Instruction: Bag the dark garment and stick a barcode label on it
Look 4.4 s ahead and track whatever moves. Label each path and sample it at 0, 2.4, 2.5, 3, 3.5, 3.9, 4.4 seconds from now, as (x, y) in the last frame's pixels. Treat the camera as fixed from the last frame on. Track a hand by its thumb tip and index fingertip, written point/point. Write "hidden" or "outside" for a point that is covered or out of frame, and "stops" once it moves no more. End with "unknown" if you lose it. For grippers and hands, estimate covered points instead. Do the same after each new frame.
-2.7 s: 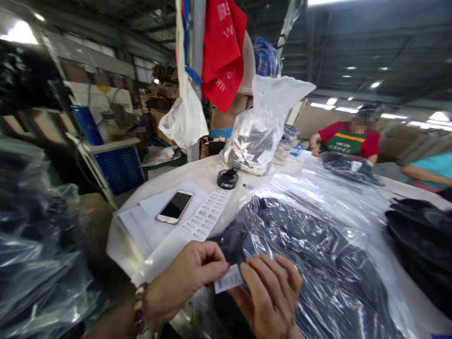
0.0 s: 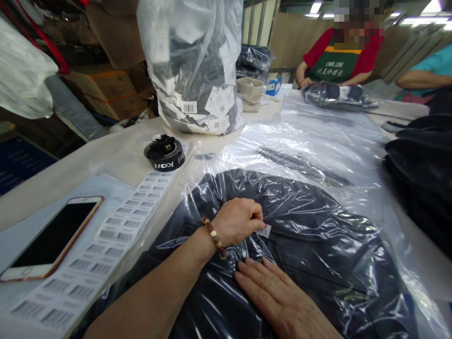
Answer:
small white barcode label: (263, 230) (259, 229) (261, 227) (260, 228) (260, 233) (260, 241) (262, 248)
dark garment in clear plastic bag: (268, 264) (268, 264) (268, 264) (268, 264) (268, 264) (268, 264) (257, 288)
left hand: (264, 224)/(259, 227) (246, 217)/(256, 215) (246, 214)/(256, 213) (254, 224)/(254, 211) (253, 234)/(256, 220) (157, 248)/(156, 220) (157, 264)/(162, 234)

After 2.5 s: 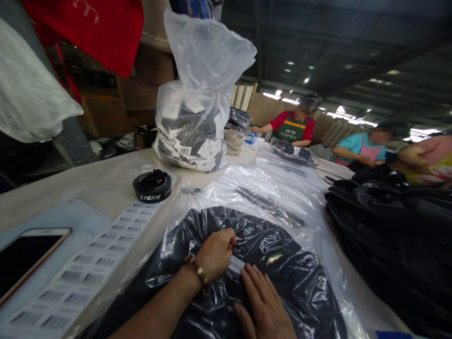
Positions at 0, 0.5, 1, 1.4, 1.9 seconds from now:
small white barcode label: (237, 266) (236, 267) (236, 271) (235, 279) (237, 285)
dark garment in clear plastic bag: (233, 287) (233, 287) (233, 287) (233, 287) (228, 297)
left hand: (224, 253)/(233, 251) (230, 263)/(232, 250) (229, 273)/(233, 258) (139, 290)/(136, 258) (140, 306)/(138, 276)
right hand: (237, 307)/(237, 274) (232, 296)/(235, 267) (239, 296)/(246, 280) outside/(322, 335) outside

